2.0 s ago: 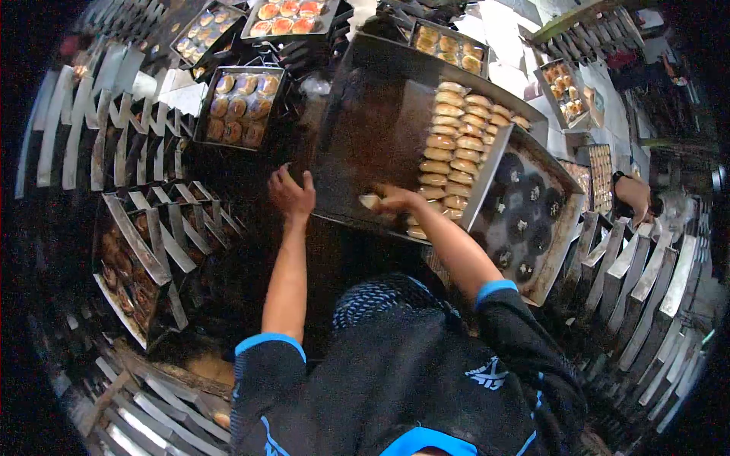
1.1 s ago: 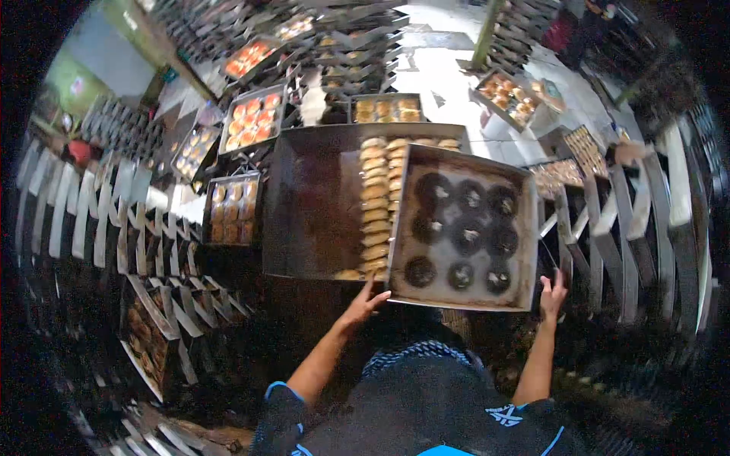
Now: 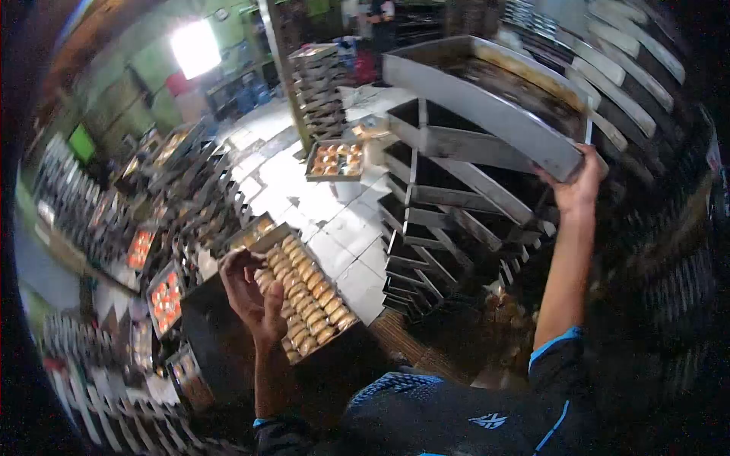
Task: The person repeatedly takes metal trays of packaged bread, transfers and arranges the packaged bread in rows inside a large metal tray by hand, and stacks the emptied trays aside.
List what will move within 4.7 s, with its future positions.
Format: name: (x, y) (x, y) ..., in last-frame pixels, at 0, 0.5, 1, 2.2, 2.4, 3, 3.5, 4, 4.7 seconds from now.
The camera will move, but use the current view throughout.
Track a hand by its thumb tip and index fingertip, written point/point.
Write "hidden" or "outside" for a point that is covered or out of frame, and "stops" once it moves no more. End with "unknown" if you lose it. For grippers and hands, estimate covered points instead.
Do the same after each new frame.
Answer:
square metal baking tray: outside outside outside (315, 295) stops
stack of wrapped buns: hidden hidden hidden (313, 326) (308, 322) (289, 327) (280, 298) (309, 285) (253, 267)
left hand: (269, 279)/(232, 247) outside outside (275, 355)/(275, 344) (286, 337)/(273, 329) (283, 333)/(277, 327) (271, 303)/(271, 294) (291, 290)/(299, 284) (241, 268)/(251, 262)
right hand: (582, 140)/(567, 132) (275, 272)/(285, 246) (166, 400)/(157, 387) (379, 293)/(377, 294) (367, 296)/(367, 275) (317, 295)/(312, 298) (291, 286)/(292, 284) (321, 273)/(320, 272) (269, 253)/(264, 259)

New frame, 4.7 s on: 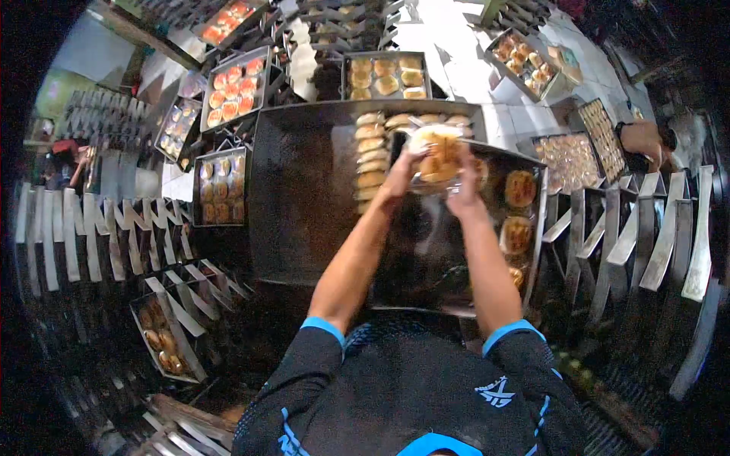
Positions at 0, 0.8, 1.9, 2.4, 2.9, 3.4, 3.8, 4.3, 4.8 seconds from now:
stack of wrapped buns: (437, 157) (340, 234) stops
stack of wrapped buns: (519, 188) (519, 188) (516, 184) (509, 234) (485, 248) (490, 242) (494, 195) (436, 182) (342, 179)
left hand: (419, 148)/(429, 141) (323, 198)/(338, 204) (494, 192)/(479, 153) (445, 227)/(433, 201) (440, 267)/(418, 241) (491, 245)/(483, 233) (490, 192)/(482, 180) (401, 157)/(421, 149) (327, 141)/(338, 150)
right hand: (465, 151)/(442, 144) (336, 209)/(349, 214) (505, 186)/(529, 167) (491, 249)/(517, 223) (485, 282)/(508, 269) (515, 235)/(507, 229) (527, 192)/(515, 186) (468, 167)/(442, 153) (339, 148)/(331, 156)

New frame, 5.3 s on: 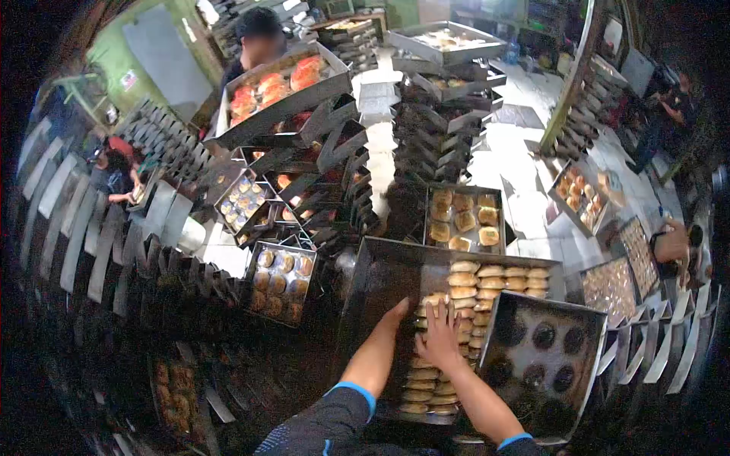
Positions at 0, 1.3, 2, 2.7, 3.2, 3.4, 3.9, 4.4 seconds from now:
square metal baking tray: (536, 365) (536, 365) (535, 368) (514, 332) hidden hidden hidden hidden
left hand: (411, 289)/(411, 295) (347, 375)/(327, 368) (342, 373)/(318, 364) (447, 398)/(444, 390) unknown
right hand: (421, 329)/(433, 303) (420, 421)/(424, 401) (456, 425)/(469, 403) (577, 417)/(577, 396) unknown

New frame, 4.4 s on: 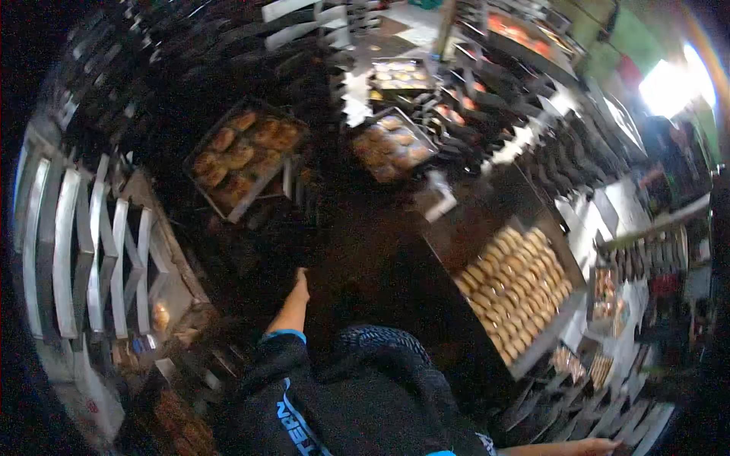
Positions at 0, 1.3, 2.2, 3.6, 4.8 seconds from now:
square metal baking tray: (243, 156) (515, 314) (527, 339) stops
stack of wrapped buns: hidden (525, 312) (541, 339) (528, 336) (523, 218)
stack of wrapped buns: hidden (532, 377) (524, 393) stops
single wrapped bun: hidden (513, 258) (540, 299) stops
left hand: (305, 264)/(310, 268) (482, 295)/(474, 294) (524, 339)/(526, 311) (535, 330)/(533, 318) (524, 205)/(524, 215)
right hand: (579, 334)/(601, 336) (510, 390)/(504, 389) (542, 345)/(553, 352) (545, 343)/(537, 335) (528, 213)/(540, 217)

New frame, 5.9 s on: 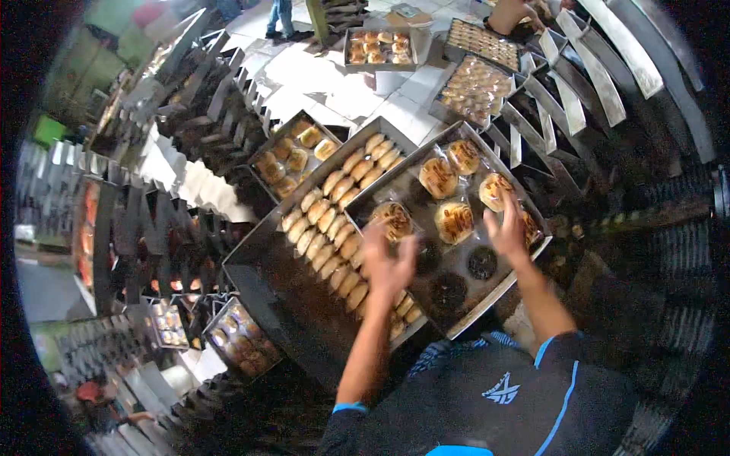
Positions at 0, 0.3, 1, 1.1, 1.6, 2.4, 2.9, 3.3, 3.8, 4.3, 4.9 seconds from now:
stack of wrapped buns: (526, 226) (526, 226) (518, 236) (513, 230) (510, 238) (487, 205) (428, 171) (460, 146) (305, 333) (350, 330) (353, 330)
left hand: (413, 237)/(388, 215) (478, 220)/(454, 197) (484, 255)/(455, 242) (491, 270)/(465, 249) (473, 284)/(444, 266) (479, 200)/(461, 196) (411, 185)/(415, 170) (438, 150)/(444, 144) (286, 345)/(298, 319) (311, 309)/(315, 305) (322, 330)/(323, 327)
right hand: (488, 210)/(500, 186) (448, 171)/(452, 138) (503, 240)/(499, 203) (509, 239)/(510, 207) (518, 249)/(521, 228) (502, 186)/(488, 188) (440, 152)/(423, 152) (472, 123)/(453, 130) (309, 308)/(307, 306) (323, 336)/(330, 327) (305, 321)/(295, 302)

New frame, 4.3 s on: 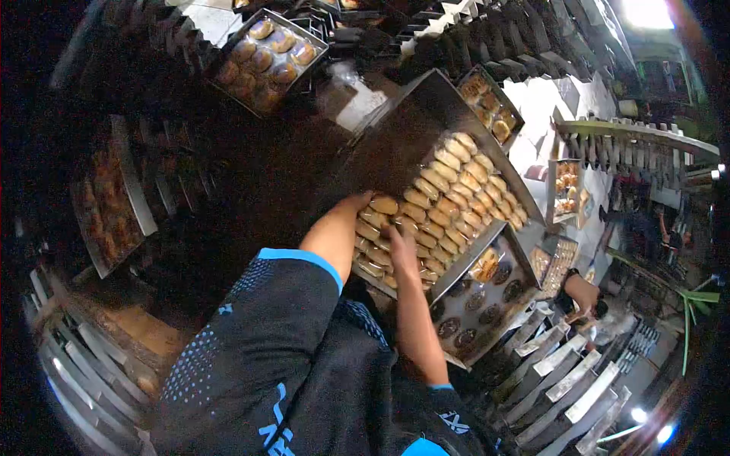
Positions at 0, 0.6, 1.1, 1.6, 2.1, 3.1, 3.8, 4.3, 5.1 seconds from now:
square metal baking tray: (481, 296) (481, 296) (481, 296) (481, 296) (481, 296) (572, 437) (582, 437) hidden hidden
square metal baking tray: (111, 196) (111, 196) (111, 196) (111, 196) (111, 196) (111, 196) (111, 196) (111, 196) (166, 211)
single wrapped bun: (485, 266) (485, 266) (502, 273) (391, 193) (406, 200) hidden hidden hidden hidden
left hand: (375, 171)/(369, 170) (353, 190)/(345, 182) (353, 204)/(333, 187) (377, 201)/(366, 180) (369, 198)/(358, 175) (581, 443)/(596, 427) (539, 432)/(545, 426) (211, 285)/(212, 284) (165, 327)/(168, 330)
right hand: (388, 219)/(387, 217) (423, 209)/(435, 190) (500, 284)/(518, 261) (381, 182)/(383, 160) (417, 198)/(426, 181) outside outside (518, 365)/(535, 360) (303, 303)/(290, 267)

